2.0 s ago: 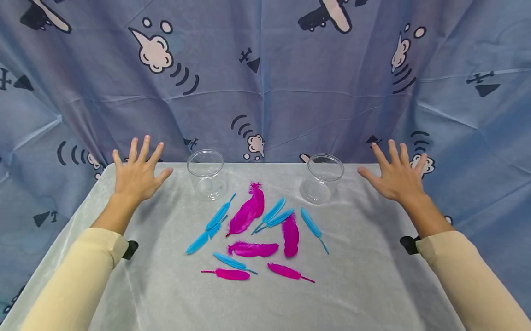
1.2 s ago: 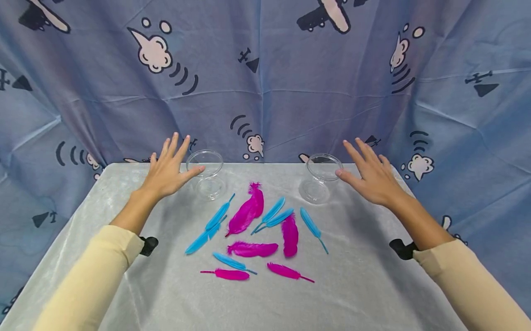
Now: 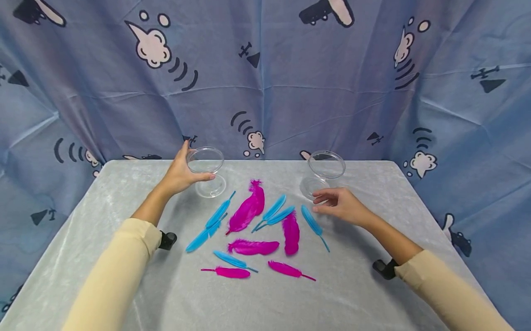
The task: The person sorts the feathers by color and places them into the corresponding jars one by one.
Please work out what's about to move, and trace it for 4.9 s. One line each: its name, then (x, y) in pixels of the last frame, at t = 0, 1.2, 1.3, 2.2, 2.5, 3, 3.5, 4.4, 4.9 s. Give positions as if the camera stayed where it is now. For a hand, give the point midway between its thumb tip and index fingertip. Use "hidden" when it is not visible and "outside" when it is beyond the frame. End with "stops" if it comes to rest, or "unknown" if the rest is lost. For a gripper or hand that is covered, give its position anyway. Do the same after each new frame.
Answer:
blue feather: (313, 222) (313, 224) (312, 224) (307, 215) (303, 203) (285, 188) (268, 174) (237, 145) (227, 143)
right hand: (322, 202) (314, 210) (313, 210) (311, 198) (308, 185) (295, 171) (280, 160) (257, 134) (246, 135)

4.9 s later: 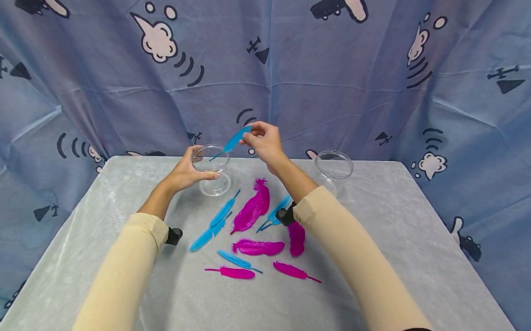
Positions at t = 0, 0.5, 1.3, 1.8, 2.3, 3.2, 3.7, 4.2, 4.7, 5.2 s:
blue feather: (233, 142) (224, 157) (220, 167) stops
blue feather: (276, 222) (276, 222) (276, 222) (276, 222) (276, 222) (285, 218) (285, 217) (284, 204) (283, 193) (269, 175)
right hand: (253, 133) (241, 146) (247, 162) (280, 185) (298, 198) (306, 204) (303, 204) (302, 189) (303, 177) (293, 160)

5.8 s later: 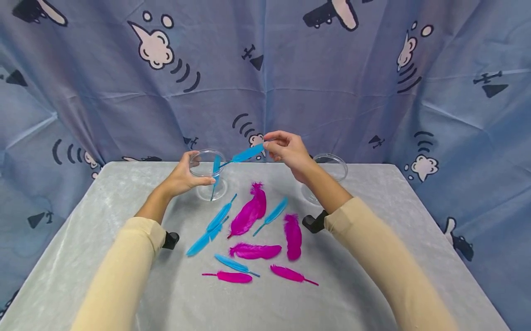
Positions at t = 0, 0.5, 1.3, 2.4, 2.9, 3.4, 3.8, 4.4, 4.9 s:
blue feather: (246, 154) (236, 146) (219, 163) (218, 174) stops
right hand: (273, 142) (262, 134) (240, 148) (245, 159) (275, 178) (286, 190) (291, 194) (292, 198) (292, 202)

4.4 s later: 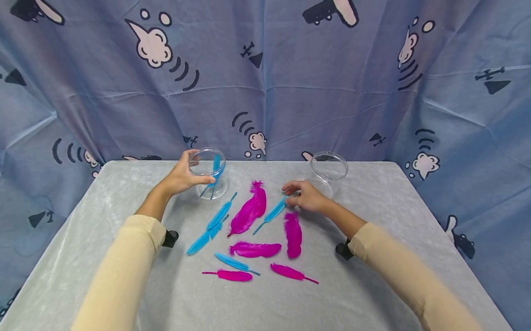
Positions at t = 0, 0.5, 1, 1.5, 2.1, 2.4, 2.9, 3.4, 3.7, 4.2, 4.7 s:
blue feather: (275, 211) (275, 212) (274, 212) (271, 212) (270, 199) (272, 200) (267, 185) (259, 164) (249, 154) (235, 142) (229, 149)
right hand: (292, 196) (292, 200) (292, 202) (292, 204) (292, 191) (293, 186) (289, 170) (282, 147) (274, 137) (262, 126) (256, 135)

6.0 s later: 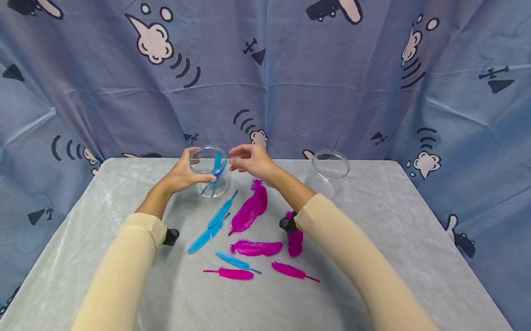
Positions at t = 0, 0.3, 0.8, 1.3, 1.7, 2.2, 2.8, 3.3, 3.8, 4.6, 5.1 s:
blue feather: (235, 262) (235, 262) (235, 262) (235, 262) (235, 262) (235, 262) (235, 261) (235, 259) (237, 245) (239, 207) (234, 183)
right hand: (239, 158) (240, 172) (249, 207) (256, 238) (254, 252) (251, 259) (252, 260) (252, 256) (256, 241) (259, 197) (254, 169)

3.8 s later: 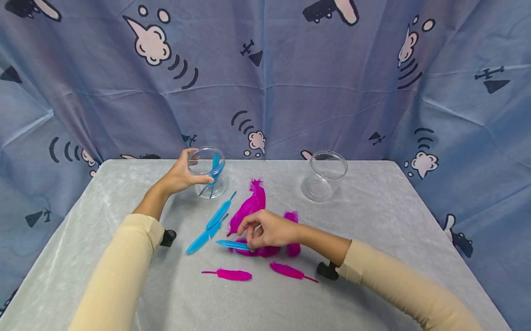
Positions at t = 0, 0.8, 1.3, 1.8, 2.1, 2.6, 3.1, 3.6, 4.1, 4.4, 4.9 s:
blue feather: (236, 246) (237, 207) (232, 184) (223, 159) (219, 155) (218, 158) (216, 164) (216, 168) stops
right hand: (254, 241) (256, 198) (251, 170) (244, 147) (237, 142) (236, 147) (230, 154) (229, 153) (244, 164) (244, 179) (241, 189)

